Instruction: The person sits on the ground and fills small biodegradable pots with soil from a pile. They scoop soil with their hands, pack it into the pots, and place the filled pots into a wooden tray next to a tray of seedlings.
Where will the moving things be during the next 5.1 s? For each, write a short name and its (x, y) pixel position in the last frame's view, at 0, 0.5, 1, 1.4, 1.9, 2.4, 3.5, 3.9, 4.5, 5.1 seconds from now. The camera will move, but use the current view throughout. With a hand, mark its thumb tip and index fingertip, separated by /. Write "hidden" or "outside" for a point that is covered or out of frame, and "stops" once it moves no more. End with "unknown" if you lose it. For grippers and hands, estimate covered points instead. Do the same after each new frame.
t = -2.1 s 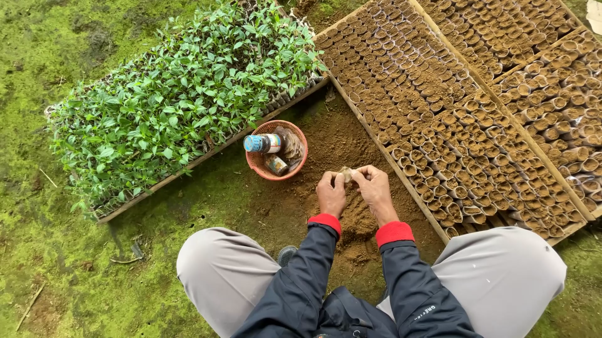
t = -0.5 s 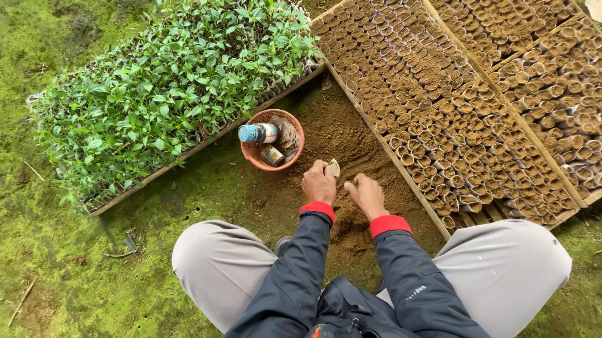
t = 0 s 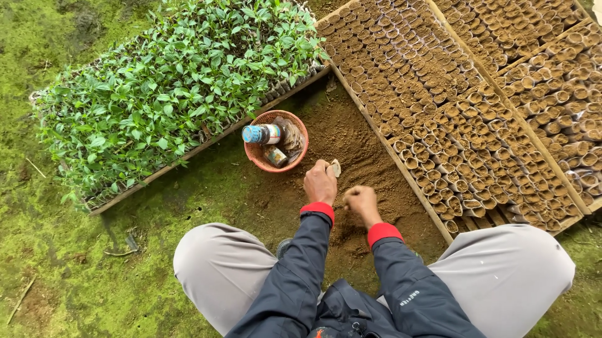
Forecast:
small pale seedling pot: (335, 168) (342, 168) (346, 168) (350, 170) (350, 173) (344, 174) (330, 173) (335, 171) (335, 175) (338, 177)
left hand: (330, 169)/(330, 171) (338, 168)/(339, 171) (342, 169)/(343, 170) (344, 169)/(345, 170) (345, 170)/(345, 172) (338, 169)/(346, 168) (320, 168)/(329, 164) (326, 167)/(335, 163) (322, 168)/(334, 164) (328, 169)/(335, 165)
right hand: (346, 199)/(343, 196) (352, 171)/(348, 163) (356, 173)/(347, 162) (361, 166)/(358, 160) (353, 172)/(354, 168) (348, 174)/(350, 170) (354, 151)/(351, 131) (371, 175)/(373, 157) (350, 166)/(353, 170) (339, 173)/(345, 174)

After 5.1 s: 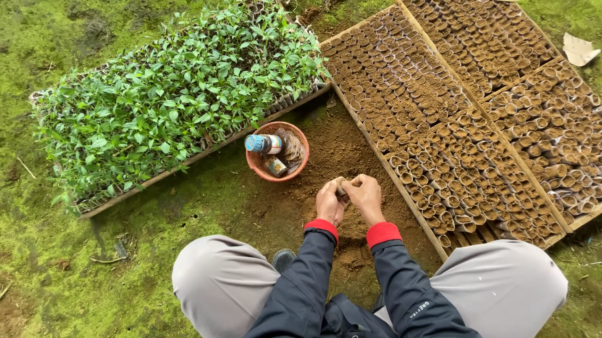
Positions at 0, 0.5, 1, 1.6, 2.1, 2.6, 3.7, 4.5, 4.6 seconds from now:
right hand: (344, 184)/(348, 186) (357, 182)/(357, 180) (348, 181)/(355, 187) (359, 182)/(361, 182) (352, 190)/(356, 186) (350, 183)/(359, 184) (353, 184)/(358, 184) (350, 182)/(357, 185) (350, 180)/(357, 183)

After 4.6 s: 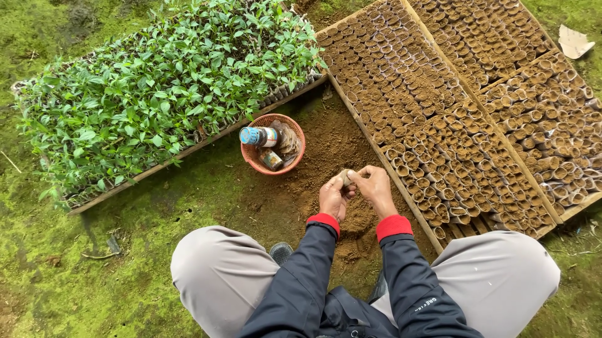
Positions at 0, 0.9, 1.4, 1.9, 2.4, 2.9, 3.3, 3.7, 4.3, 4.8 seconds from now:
right hand: (348, 176)/(355, 179) (344, 173)/(354, 177) (354, 170)/(356, 170) (351, 176)/(351, 173) (352, 170)/(350, 170) (352, 171)/(350, 172) (348, 177)/(348, 178) (352, 169)/(350, 169) (354, 172)/(347, 165) (345, 173)/(350, 171)

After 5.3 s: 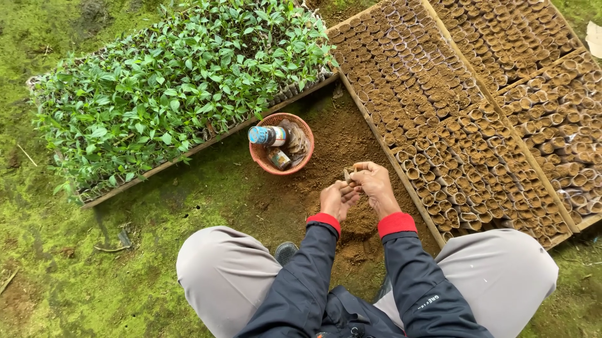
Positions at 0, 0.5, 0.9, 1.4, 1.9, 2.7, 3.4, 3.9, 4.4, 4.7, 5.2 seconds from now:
small pale seedling pot: (349, 177) (349, 178) (341, 177) (337, 170) (339, 168) (340, 167) (340, 166) (342, 167) (334, 167) stops
left hand: (343, 182)/(348, 183) (341, 173)/(347, 169) (332, 171)/(338, 166) (326, 170)/(333, 164) (327, 168)/(334, 163) (330, 165)/(335, 159) (331, 166)/(336, 158) (331, 165)/(338, 160) (322, 164)/(331, 160) stops
right hand: (351, 175)/(356, 167) (353, 176)/(358, 172) (359, 170)/(367, 167) (339, 208)/(351, 194) (350, 208)/(344, 211) (351, 160)/(350, 157) (352, 165)/(349, 160) (349, 163)/(353, 156) (354, 176)/(359, 174) (335, 219)/(342, 199) (340, 224)/(343, 217)

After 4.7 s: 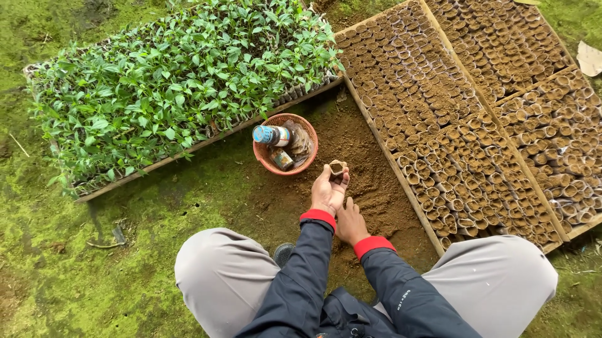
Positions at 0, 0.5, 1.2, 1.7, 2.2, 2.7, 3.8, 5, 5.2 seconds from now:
left hand: (324, 165)/(335, 163) (327, 163)/(334, 161) (330, 162)/(335, 159) (335, 163)/(338, 159) (336, 163)/(340, 159) (332, 162)/(341, 158) (330, 162)/(337, 161) (337, 161)/(342, 159) (337, 162)/(341, 160)
right hand: (334, 221)/(341, 201) (338, 226)/(341, 219) (358, 173)/(358, 169) (353, 159)/(351, 153) (352, 164)/(348, 158) (348, 162)/(354, 158) (344, 210)/(342, 207) (346, 167)/(352, 159) (350, 163)/(359, 157)

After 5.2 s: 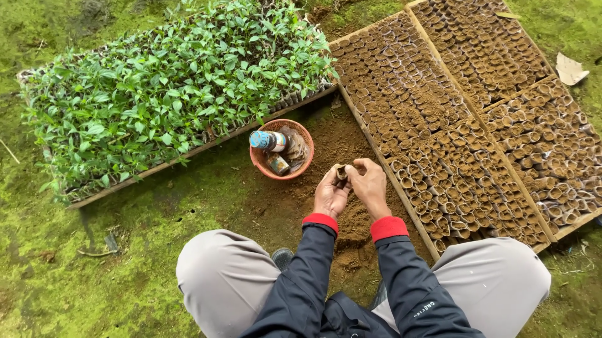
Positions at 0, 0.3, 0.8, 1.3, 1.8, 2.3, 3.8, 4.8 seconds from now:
small pale seedling pot: (342, 174) (343, 173) (342, 172) (334, 171) (336, 171) (344, 174) (463, 235) (455, 234)
left hand: (333, 168)/(337, 166) (334, 168)/(336, 164) (335, 168)/(339, 165) (324, 167)/(330, 165) (326, 168)/(331, 164) (334, 170)/(337, 166) (436, 236)/(432, 236) (430, 229)/(426, 229)
right hand: (347, 168)/(355, 163) (348, 174)/(352, 162) (343, 167)/(350, 161) (340, 203)/(341, 190) (347, 194)/(347, 191) (354, 168)/(353, 165) (468, 236)/(468, 232) (458, 231)/(459, 230)

